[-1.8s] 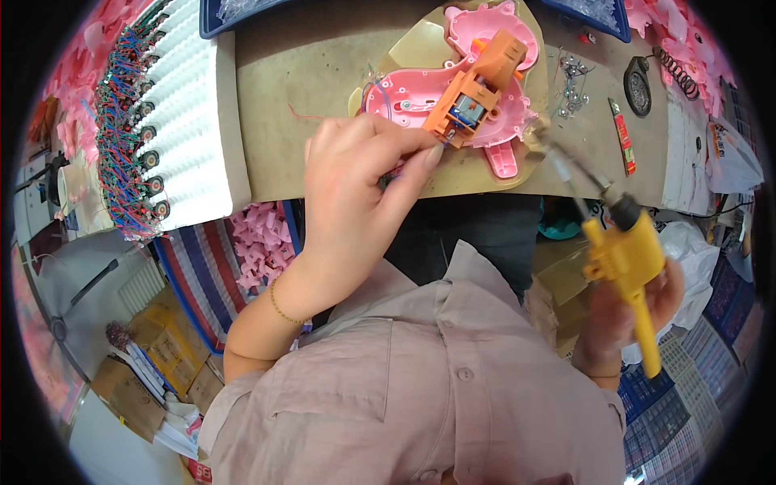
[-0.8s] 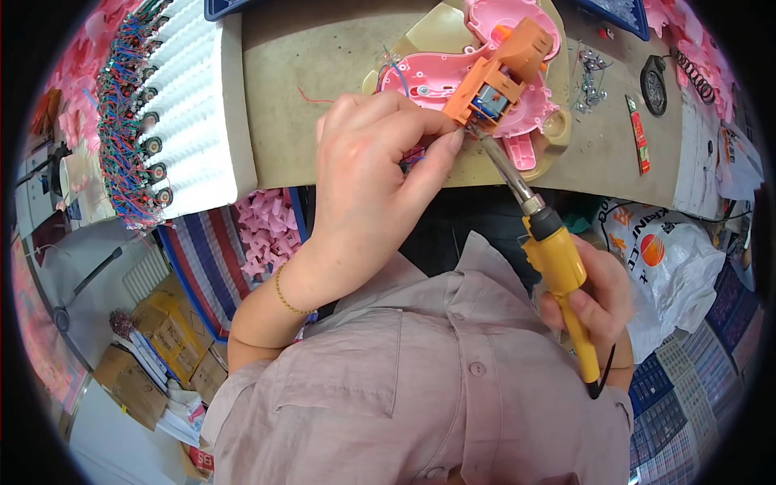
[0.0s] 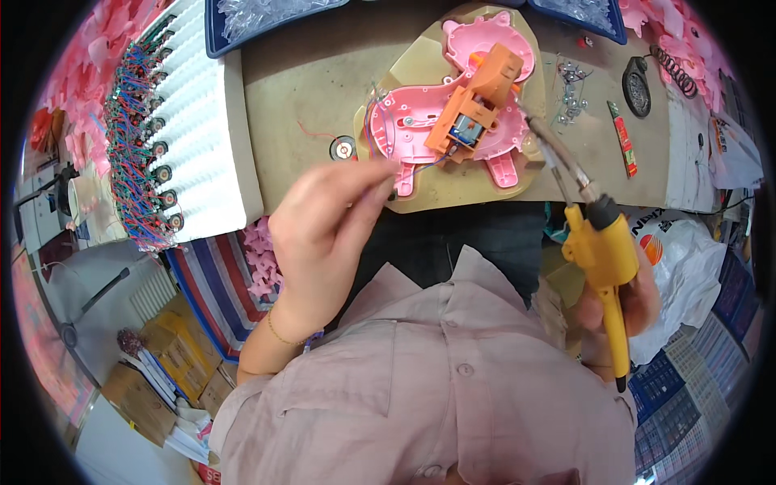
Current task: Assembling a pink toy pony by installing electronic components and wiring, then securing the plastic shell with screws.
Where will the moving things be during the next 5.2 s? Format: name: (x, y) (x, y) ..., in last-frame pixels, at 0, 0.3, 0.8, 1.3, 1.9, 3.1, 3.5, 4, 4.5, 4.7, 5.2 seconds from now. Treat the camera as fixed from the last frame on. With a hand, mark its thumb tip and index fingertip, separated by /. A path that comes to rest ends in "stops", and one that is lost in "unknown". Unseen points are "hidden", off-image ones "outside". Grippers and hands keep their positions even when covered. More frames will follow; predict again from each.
yellow soldering iron: (603, 246) (617, 243) (589, 251) (569, 255) (620, 235) (596, 257) (564, 264) (566, 269) (619, 234) (630, 214) (654, 195)
orange motor gearbox: (477, 103) (477, 103) (477, 103) (477, 103) (477, 103) (477, 103) (477, 103) (477, 103) (477, 103) (477, 103) (502, 67)
wire harness with round speaker: (361, 145) (377, 106) (376, 92) (378, 95) (362, 146) (382, 100) (385, 97) (383, 100) (391, 131) (391, 131) (404, 138)
left hand: (390, 187)/(392, 151) (433, 160)/(432, 145) (439, 158)/(435, 158) (442, 161)/(436, 156) (362, 153)/(354, 136) (449, 166)/(450, 155) (445, 164)/(446, 153) (445, 166)/(447, 152) (367, 118)/(354, 97) (326, 57)/(324, 68) (489, 96)/(491, 77)
right hand: (615, 298)/(614, 224) (595, 317)/(658, 264) (583, 317)/(649, 250) (594, 306)/(589, 222) (603, 325)/(656, 262) (590, 322)/(650, 261) (557, 315)/(604, 277) (552, 321)/(594, 261) (614, 304)/(653, 250) (632, 269)/(663, 233) (662, 240)/(683, 210)

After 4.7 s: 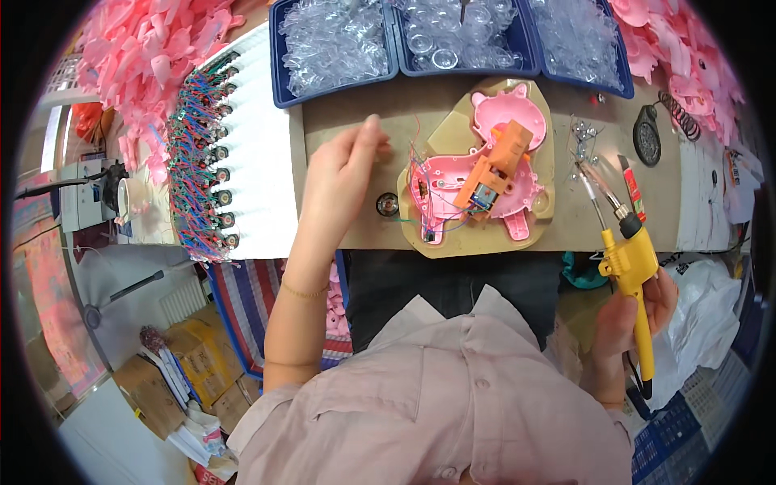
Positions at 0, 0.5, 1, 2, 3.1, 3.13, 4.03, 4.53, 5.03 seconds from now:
yellow soldering iron: (630, 257) (659, 235) (632, 236) (572, 273) (713, 169) (708, 167) (701, 164) stops
orange motor gearbox: (496, 167) (509, 140) (474, 162) (481, 168) (481, 168) (481, 168) (514, 92) (492, 175) (469, 241)
wire harness with round speaker: (406, 204) (418, 206) (431, 209) hidden (437, 195) (433, 195) (418, 94) (445, 110) (429, 126)
left hand: (375, 123)/(372, 129) (498, 167)/(500, 151) (472, 195)/(470, 188) (486, 192)/(480, 190) (453, 202)/(447, 184) (447, 202)/(440, 185) (360, 99)/(390, 90) (423, 213)/(395, 173) (411, 210)/(403, 198)
right hand: (626, 306)/(657, 272) (657, 278)/(680, 248) (630, 297)/(661, 251) (561, 333)/(583, 275) (697, 182)/(704, 169) (689, 183)/(694, 171) (582, 91)/(582, 73) (448, 214)/(412, 186) (458, 198)/(454, 183)

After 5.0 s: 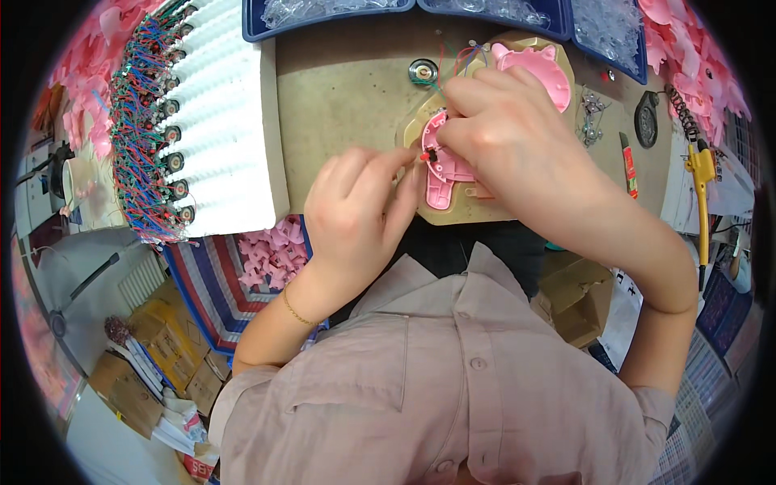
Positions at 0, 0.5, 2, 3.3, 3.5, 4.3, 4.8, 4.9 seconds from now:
wire harness with round speaker: (434, 75) (417, 73) (511, 98) (485, 105) (486, 104) (483, 98) (482, 93) (486, 90)
left hand: (413, 172)/(406, 158) (414, 189)/(420, 147) (494, 115)/(479, 100) (486, 112)/(480, 97) (487, 113)/(478, 98) (481, 109)/(474, 92) stops
right hand: (474, 161)/(473, 145) (444, 140)/(434, 104) (557, 106)/(544, 86) (494, 150)/(492, 138) (499, 148)/(498, 136) (500, 150)/(496, 135) (502, 139)/(496, 125) (499, 139)/(494, 126)

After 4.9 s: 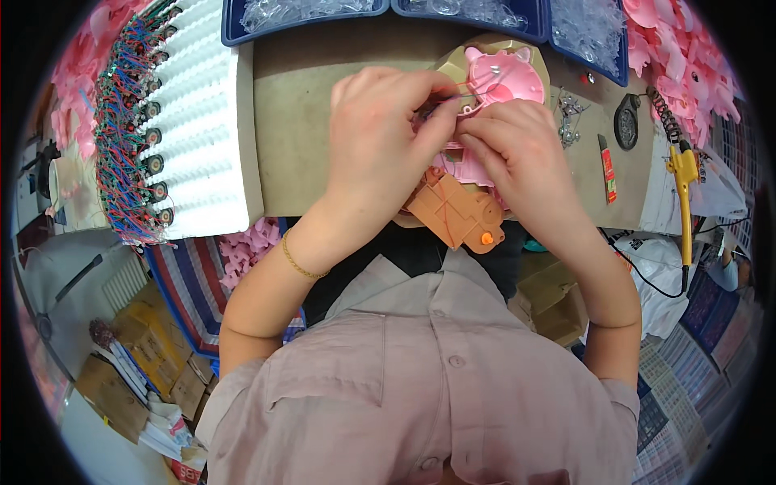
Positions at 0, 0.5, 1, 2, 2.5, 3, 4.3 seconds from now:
orange motor gearbox: (456, 212) (456, 212) (466, 164) (492, 150) (474, 149) stops
wire harness with round speaker: (461, 92) (403, 83) (404, 92) (404, 92) (423, 86) (476, 108) (485, 113)
left hand: (453, 108)/(445, 94) (431, 74)/(413, 64) (371, 140)/(358, 106) (467, 179)/(480, 143) (423, 107)/(405, 92) (442, 157)/(466, 136) (446, 124)/(442, 113)
right hand: (473, 141)/(469, 128) (472, 237)/(498, 182) (500, 187)/(482, 131) (510, 175)/(520, 127) (428, 45)/(435, 67) (510, 64)/(504, 45) (511, 103)/(512, 88)

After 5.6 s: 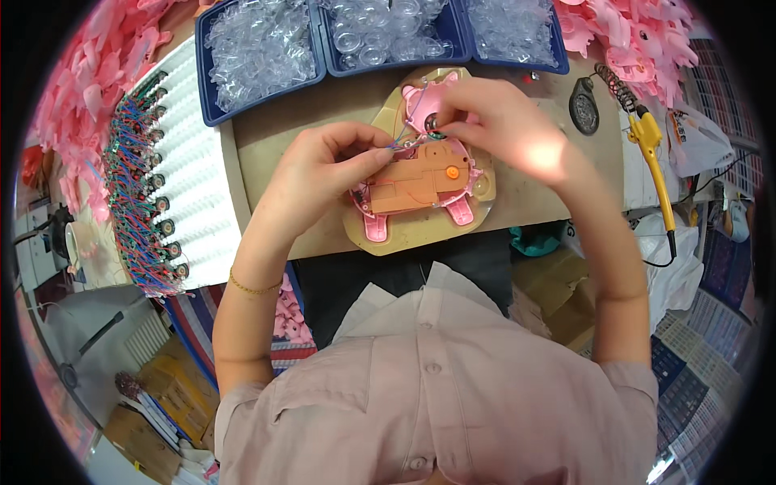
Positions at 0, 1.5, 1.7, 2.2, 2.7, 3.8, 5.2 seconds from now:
wire harness with round speaker: (418, 138) (426, 161) (429, 159) (420, 166) (420, 170) (412, 168) (412, 168)
left hand: (389, 152)/(391, 149) (402, 214)/(411, 189) (407, 214)/(423, 187) (423, 223)/(436, 201) (420, 229)/(432, 204) (424, 250)/(453, 213) (125, 201)/(132, 170)
right hand: (461, 126)/(465, 119) (496, 186)/(497, 184) (483, 228)/(486, 225) (476, 172)/(474, 161) (477, 181)/(478, 169) (446, 11)/outside (516, 192)/(511, 169)

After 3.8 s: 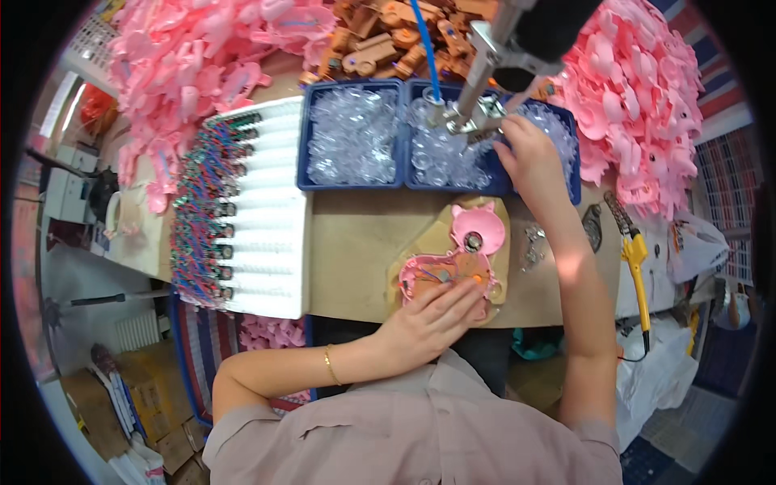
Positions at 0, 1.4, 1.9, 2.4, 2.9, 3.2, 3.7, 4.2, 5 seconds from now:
wire harness with round speaker: (455, 269) (455, 269) (455, 269) (455, 269) (449, 273) (448, 274) (433, 280) stops
pink pony shell half with eye and blue lever: hidden (264, 212) (346, 228) (446, 259) (363, 253) (411, 244) (428, 253) stops
small clear plastic piece: hidden (528, 289) (499, 287) (512, 294) hidden hidden hidden hidden hidden
left hand: (446, 332)/(474, 307) (222, 213)/(234, 191) (309, 233)/(319, 189) (360, 327)/(381, 292) (353, 268)/(365, 242) (400, 257)/(404, 242) (432, 293)/(425, 274) (435, 293)/(428, 274) (434, 291)/(427, 263)
right hand: (499, 149)/(503, 137) (523, 298)/(522, 280) (491, 300)/(508, 269) (510, 228)/(489, 186) (470, 334)/(459, 321) (459, 306)/(458, 296) (448, 297)/(448, 277) (448, 285)/(455, 276) (447, 286)/(457, 280)

